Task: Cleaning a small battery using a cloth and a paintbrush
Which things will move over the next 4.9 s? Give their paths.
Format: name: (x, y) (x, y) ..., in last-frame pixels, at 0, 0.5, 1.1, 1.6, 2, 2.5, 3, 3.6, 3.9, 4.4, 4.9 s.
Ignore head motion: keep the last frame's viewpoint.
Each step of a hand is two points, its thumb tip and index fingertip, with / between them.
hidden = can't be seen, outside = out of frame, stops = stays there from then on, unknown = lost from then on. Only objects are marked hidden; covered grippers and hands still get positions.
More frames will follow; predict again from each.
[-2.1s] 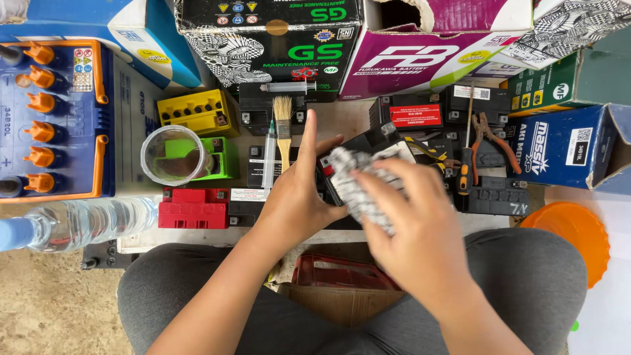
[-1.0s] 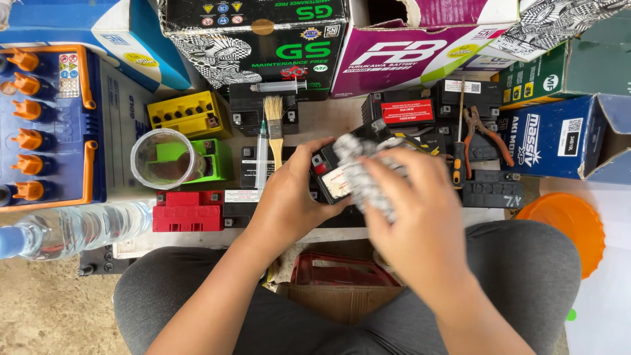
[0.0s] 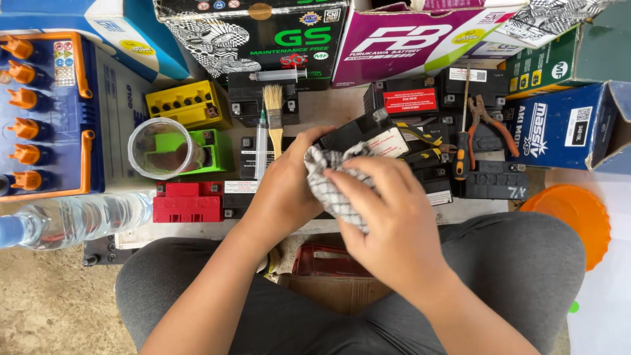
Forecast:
white checkered cloth: (335, 182) (332, 184) (340, 177) (334, 177) (327, 155) (328, 151) (333, 178) (330, 180) (396, 145) (401, 137) (422, 133)
left hand: (333, 191)/(332, 132) (333, 184)/(334, 133) (337, 189)/(335, 133) (337, 188)/(334, 133) (326, 185)/(327, 149) (333, 190)/(326, 142) (333, 187)/(333, 133) (334, 185)/(334, 133) (352, 196)/(332, 125) (353, 188)/(340, 114) (347, 168)/(339, 121)
right hand: (345, 203)/(333, 171) (339, 208)/(330, 177) (344, 197)/(341, 166) (335, 198)/(333, 166) (333, 178)/(323, 146) (334, 173)/(322, 140) (338, 202)/(328, 172) (332, 201)/(329, 171) (391, 150)/(399, 126) (398, 151)/(408, 131) (417, 138)/(431, 112)

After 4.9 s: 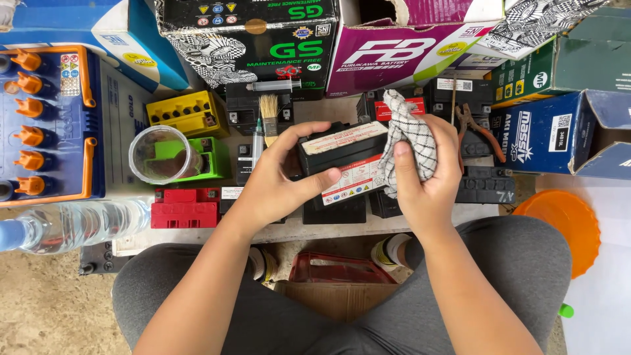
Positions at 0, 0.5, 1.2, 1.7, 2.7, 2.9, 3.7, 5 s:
white checkered cloth: (408, 140) (399, 136) (394, 134) (345, 161) (363, 142) (308, 145) (310, 156) (358, 137)
left hand: (337, 174)/(330, 129) (329, 164)/(317, 128) (332, 195)/(315, 128) (338, 206)/(327, 139) (338, 205)/(327, 133) (333, 198)/(324, 136) (338, 192)/(345, 157) (336, 203)/(327, 134)
right hand: (404, 144)/(416, 120) (381, 145)/(408, 118) (381, 146)/(402, 121) (355, 180)/(334, 160) (350, 154)/(355, 130) (298, 161)/(301, 143) (300, 177)/(298, 154) (344, 149)/(349, 123)

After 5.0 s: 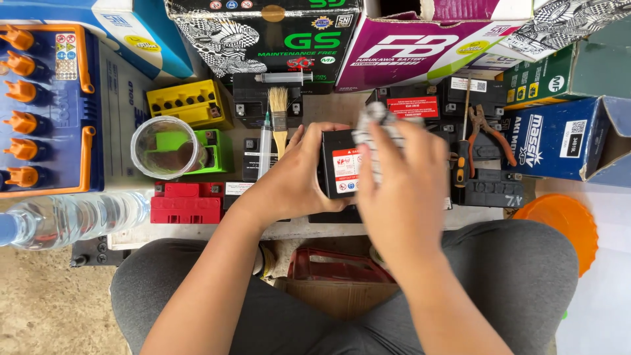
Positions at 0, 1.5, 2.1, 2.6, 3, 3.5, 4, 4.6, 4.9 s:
white checkered cloth: (379, 136) (387, 131) (389, 158) (333, 134) (394, 154) (344, 141) (400, 131) (363, 170) (405, 136)
left hand: (348, 203)/(343, 132) (350, 204)/(344, 131) (349, 205)/(346, 132) (342, 190)/(346, 146) (349, 207)/(348, 125) (341, 183)/(346, 139) (354, 205)/(348, 131) (348, 203)/(348, 130) (354, 205)/(348, 131)
right hand: (364, 148)/(370, 121) (379, 144)/(383, 117) (375, 175)/(378, 149) (320, 156)/(319, 129) (378, 170)/(383, 146) (324, 166)/(326, 134) (386, 142)/(392, 117) (349, 197)/(350, 170) (392, 146)/(399, 121)

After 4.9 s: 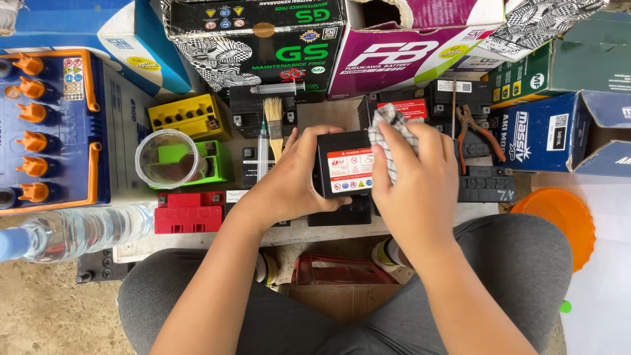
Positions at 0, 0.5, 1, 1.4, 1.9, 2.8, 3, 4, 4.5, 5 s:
white checkered cloth: (390, 136) (326, 128) (386, 142) (326, 121) (347, 167) (323, 127) (326, 159) (337, 133) (361, 169) (351, 131)
left hand: (348, 204)/(337, 135) (338, 198)/(339, 137) (347, 206)/(338, 134) (339, 196)/(336, 133) (344, 202)/(340, 136) (335, 196)/(334, 139) (340, 192)/(346, 150) (339, 194)/(335, 131) (339, 203)/(337, 135) (336, 204)/(329, 134)
right hand: (379, 146)/(383, 122) (315, 152)/(311, 124) (374, 157)/(379, 134) (314, 136)/(313, 112) (336, 191)/(335, 166) (313, 150)/(309, 122) (316, 183)/(312, 159) (322, 151)/(325, 124) (348, 193)/(344, 166) (339, 141)/(343, 117)

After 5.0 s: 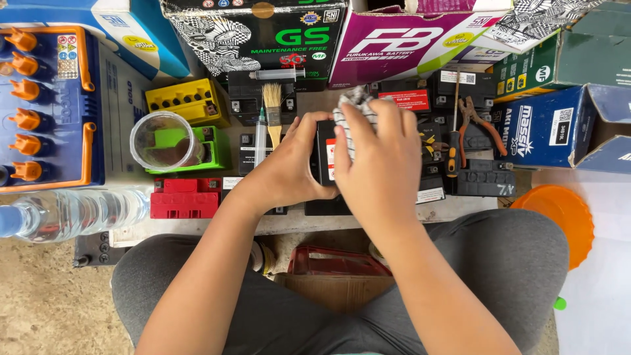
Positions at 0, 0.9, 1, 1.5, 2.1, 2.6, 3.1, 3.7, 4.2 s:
white checkered cloth: (353, 116) (343, 157) (359, 153) (383, 117) (317, 130) (389, 131) (324, 113) (382, 131) (322, 146)
left hand: (336, 192)/(331, 121) (338, 185)/(342, 122) (341, 190)/(341, 120) (345, 193)/(339, 122) (341, 180)/(346, 138) (346, 195)/(338, 122) (337, 181)/(344, 130) (345, 193)/(337, 121) (341, 181)/(350, 146)
right hand: (341, 127)/(346, 102) (333, 175)/(330, 152) (346, 173)/(344, 149) (372, 129)/(376, 106) (308, 156)/(301, 132) (374, 141)/(379, 119) (313, 134)/(309, 107) (367, 145)/(371, 123) (313, 171)/(306, 149)

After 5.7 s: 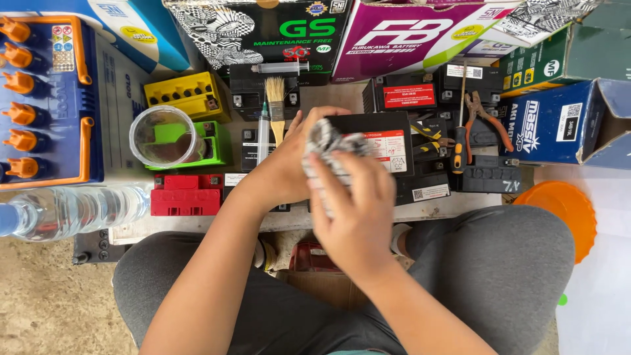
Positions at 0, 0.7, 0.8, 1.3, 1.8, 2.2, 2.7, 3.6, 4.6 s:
white checkered cloth: (330, 155) (367, 145) (334, 147) (379, 96) (343, 106) (380, 138) (335, 112) (345, 113) (338, 139)
left hand: (344, 181)/(356, 146) (350, 190)/(349, 118) (345, 171)/(354, 131) (350, 192)/(344, 117) (349, 188)/(342, 114) (351, 193)/(345, 118) (345, 181)/(352, 122) (344, 182)/(339, 132) (344, 174)/(350, 137)
right hand: (316, 181)/(313, 159) (353, 168)/(353, 141) (320, 170)/(315, 149) (371, 108)/(374, 78) (331, 122)/(332, 98) (370, 157)/(370, 134) (322, 133)/(321, 106) (330, 130)/(332, 105) (326, 161)/(323, 136)

